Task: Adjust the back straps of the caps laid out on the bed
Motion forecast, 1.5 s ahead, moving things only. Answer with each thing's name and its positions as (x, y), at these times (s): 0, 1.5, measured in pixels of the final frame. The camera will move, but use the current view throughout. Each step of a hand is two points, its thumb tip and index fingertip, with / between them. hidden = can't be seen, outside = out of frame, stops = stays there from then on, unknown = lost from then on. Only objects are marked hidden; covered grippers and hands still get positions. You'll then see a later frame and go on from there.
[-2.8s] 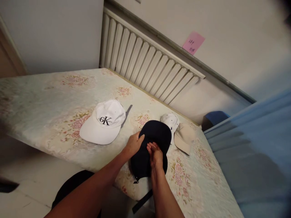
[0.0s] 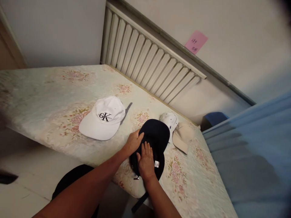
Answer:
right hand: (139, 153)/(142, 144) (141, 160)/(148, 150)

